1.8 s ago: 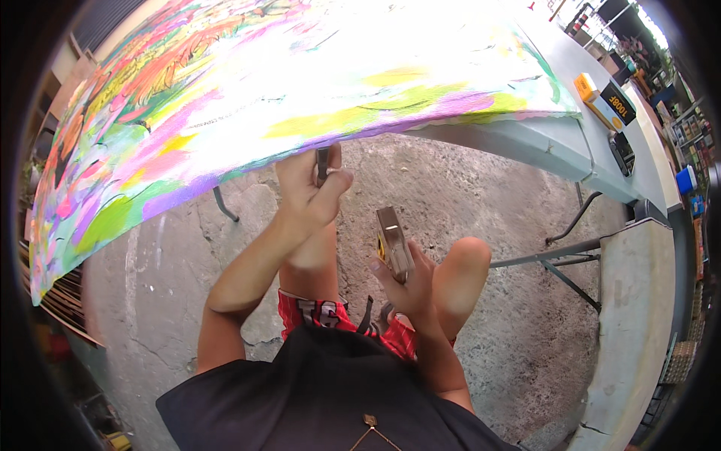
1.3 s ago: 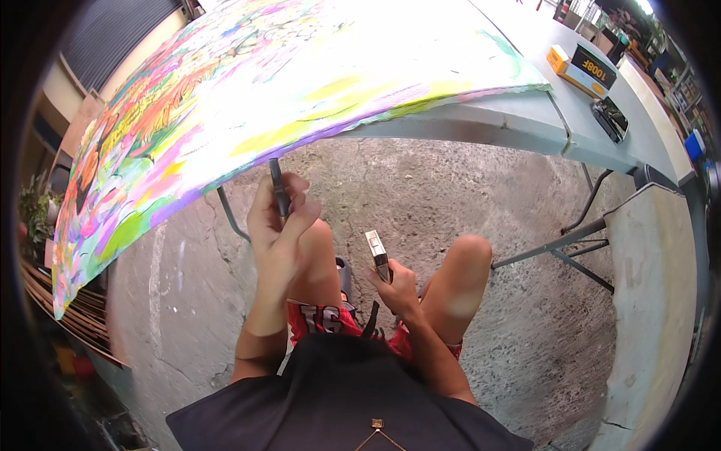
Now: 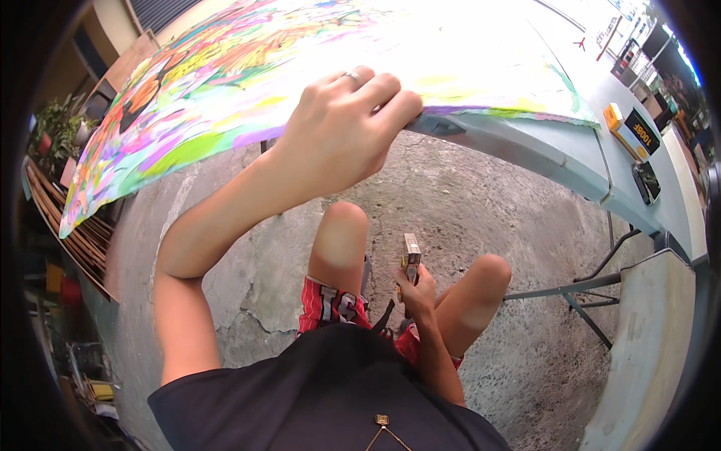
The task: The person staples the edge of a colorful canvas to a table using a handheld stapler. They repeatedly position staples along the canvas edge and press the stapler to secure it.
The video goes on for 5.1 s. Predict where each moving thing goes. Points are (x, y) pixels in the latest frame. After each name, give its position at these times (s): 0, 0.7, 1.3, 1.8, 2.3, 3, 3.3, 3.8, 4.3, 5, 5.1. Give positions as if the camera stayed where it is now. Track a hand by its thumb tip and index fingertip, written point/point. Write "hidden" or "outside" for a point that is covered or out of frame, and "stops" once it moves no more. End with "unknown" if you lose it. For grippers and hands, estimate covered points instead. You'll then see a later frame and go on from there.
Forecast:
chrome staple gun with yellow latch: (411, 258) (419, 266) (416, 259) (480, 296) (524, 77) (537, 102) stops
pliers with reddish-brown handles: hidden (148, 210) (147, 203) (242, 225) (312, 220) (373, 196) (378, 205) (395, 212) (391, 151) (388, 141) (388, 141)
left hand: (392, 121)/(402, 112) (116, 203)/(131, 197) (141, 174)/(142, 167) (239, 218)/(256, 220) (294, 200)/(336, 204) (367, 175)/(414, 200) (382, 187)/(417, 205) (377, 181)/(384, 161) (341, 100)/(353, 108) (336, 104)/(351, 110) (341, 110)/(352, 110)
right hand: (393, 268)/(404, 278) (403, 272)/(409, 277) (400, 269)/(409, 274) (442, 308)/(463, 287) (506, 73)/(544, 83) (400, 212)/(388, 238) (410, 209)/(404, 244) (397, 223)/(373, 226) (392, 163)/(372, 167) (388, 154)/(369, 168) (386, 155)/(370, 167)

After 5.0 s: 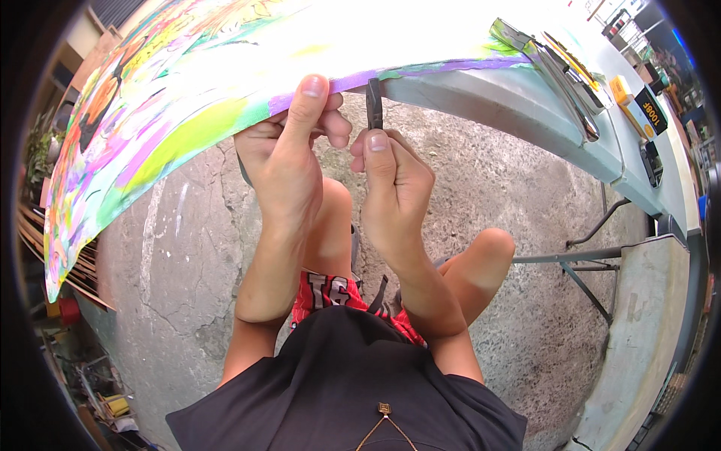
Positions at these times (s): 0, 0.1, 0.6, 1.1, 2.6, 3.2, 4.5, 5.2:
chrome staple gun with yellow latch: (553, 73) (553, 73) (553, 73) (553, 73) (533, 55) (645, 248) (595, 84) (587, 100)
pliers with reddish-brown handles: (375, 117) (376, 117) (369, 109) (368, 108) (356, 117) (360, 137) (373, 173) (377, 167)
left hand: (308, 78)/(327, 83) (314, 86)/(329, 84) (375, 121)/(388, 113) (374, 122)/(386, 111) (380, 110)/(385, 129) (387, 133)/(381, 154) (386, 197)/(391, 185) (397, 167)/(402, 175)
right hand: (377, 135)/(354, 150) (375, 136)/(354, 149) (383, 132)/(357, 145) (383, 130)/(353, 147) (545, 72)/(558, 43) (613, 260)/(639, 231) (583, 103)/(613, 89) (376, 222)/(382, 199)

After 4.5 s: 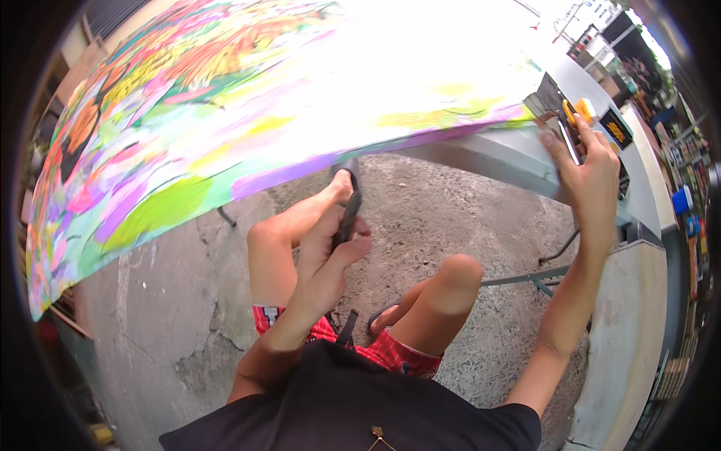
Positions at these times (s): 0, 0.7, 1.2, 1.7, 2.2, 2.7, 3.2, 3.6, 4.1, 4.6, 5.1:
chrome staple gun with yellow latch: (561, 116) (552, 139) (552, 139) (552, 139) (552, 139) (552, 139) (559, 130) (590, 108) (447, 273) (381, 251) (376, 242)
pliers with reddish-brown handles: (348, 219) (352, 215) (345, 201) (346, 194) (343, 194) (347, 189) (345, 187) (343, 182) (339, 179) (339, 178) hidden
left hand: (361, 242)/(365, 229) (372, 219)/(375, 221) (360, 210)/(363, 205) (357, 207)/(363, 209) (370, 211)/(370, 194) (368, 199)/(359, 197) (353, 192)/(345, 192) (346, 178)/(343, 174) (349, 174)/(354, 151) (369, 188)/(360, 157) (365, 186)/(365, 165)
right hand: (549, 136)/(579, 118) (352, 265)/(357, 242) (336, 253)/(346, 242) (334, 255)/(344, 245) (345, 252)/(347, 230) (484, 255)/(512, 225) (565, 148)/(582, 124) (591, 145)/(607, 129) (384, 301)/(412, 264) (322, 297)/(359, 243) (317, 291)/(348, 241)

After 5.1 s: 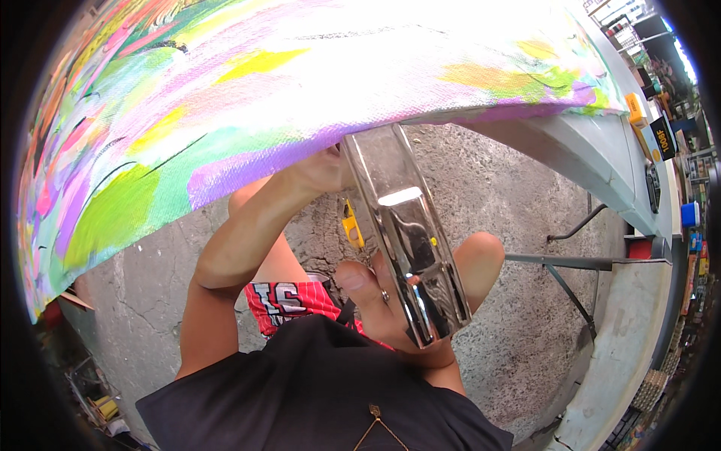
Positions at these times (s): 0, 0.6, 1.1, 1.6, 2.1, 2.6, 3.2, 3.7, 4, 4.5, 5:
chrome staple gun with yellow latch: (403, 231) (410, 235) (404, 223) (402, 222) (373, 236) (380, 236) (413, 233) (388, 247) (386, 248) stops
pliers with reddish-brown handles: hidden hidden hidden (346, 134) (316, 151) (325, 150) (329, 146) (333, 141) hidden hidden hidden
left hand: (386, 147)/(388, 121) (385, 150)/(390, 131) (388, 153)/(390, 128) (358, 164)/(357, 123) (343, 205)/(336, 129) (356, 176)/(350, 167) (352, 162)/(341, 150) (358, 145)/(366, 118) (360, 158)/(372, 125) (349, 171)/(354, 140) (367, 141)/(373, 137)
right hand: (323, 286)/(365, 226) (341, 271)/(359, 232) (336, 238)/(360, 218) (374, 251)/(387, 239) (363, 255)/(369, 247) (365, 255)/(376, 255) (378, 267)/(391, 253) (333, 293)/(354, 242) (329, 290)/(346, 253) (329, 285)/(341, 251) (331, 260)/(347, 233)

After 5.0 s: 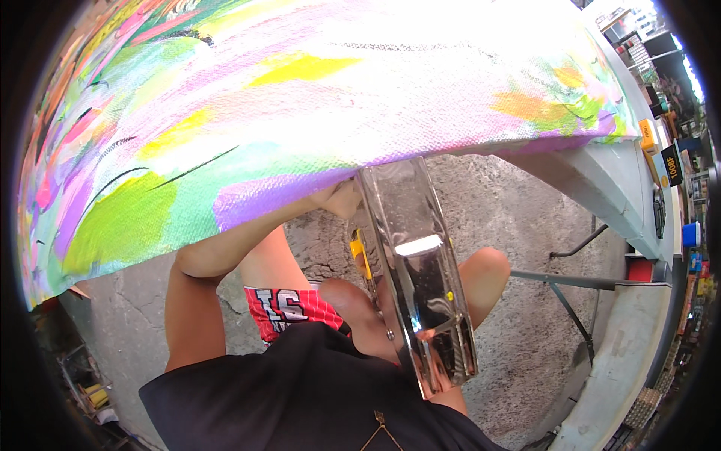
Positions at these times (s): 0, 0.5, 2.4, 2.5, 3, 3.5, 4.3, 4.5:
chrome staple gun with yellow latch: (417, 273) (424, 273) (430, 272) (422, 270) (409, 263) (411, 271) (409, 250) (391, 247)
pliers with reddish-brown handles: hidden (362, 158) (351, 160) (352, 160) hidden hidden (349, 150) (323, 157)
left hand: (404, 156)/(407, 152) (373, 168)/(385, 134) (370, 163)/(379, 128) (372, 161)/(381, 124) (383, 175)/(396, 145) (384, 176)/(391, 149) (362, 172)/(369, 138) (346, 197)/(343, 139)
right hand: (357, 276)/(377, 249) (386, 280)/(410, 259) (359, 310)/(392, 269) (353, 310)/(386, 268) (352, 282)/(370, 247) (351, 291)/(370, 258) (377, 270)/(398, 253) (375, 259)/(382, 262)

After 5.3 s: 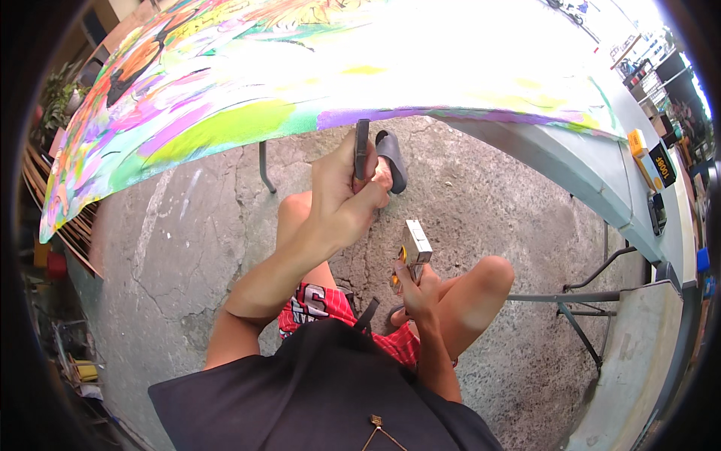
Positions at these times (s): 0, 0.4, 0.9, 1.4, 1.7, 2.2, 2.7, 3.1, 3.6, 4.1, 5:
chrome staple gun with yellow latch: (413, 250) (437, 235) (397, 230) (406, 228) (405, 232) (411, 238) (407, 240) (398, 240) (398, 235) (388, 215) (391, 248)
pliers with reddish-brown handles: (360, 152) (364, 160) (367, 161) hidden hidden hidden hidden hidden hidden hidden (314, 146)
left hand: (379, 186)/(366, 173) (390, 181)/(371, 164) (402, 166)/(401, 156) (401, 167)/(399, 154) (389, 159)/(395, 148) (375, 165)/(386, 151) (377, 176)/(366, 165) (400, 175)/(388, 160) (385, 178)/(376, 160) (396, 174)/(383, 155) (334, 189)/(329, 128)
right hand: (395, 263)/(402, 267) (377, 259)/(406, 228) (342, 260)/(363, 226) (348, 253)/(371, 214) (342, 258)/(365, 216) (349, 258)/(369, 217) (346, 257)/(365, 217) (342, 252)/(360, 213) (333, 252)/(350, 215) (342, 211)/(357, 190) (380, 264)/(392, 267)

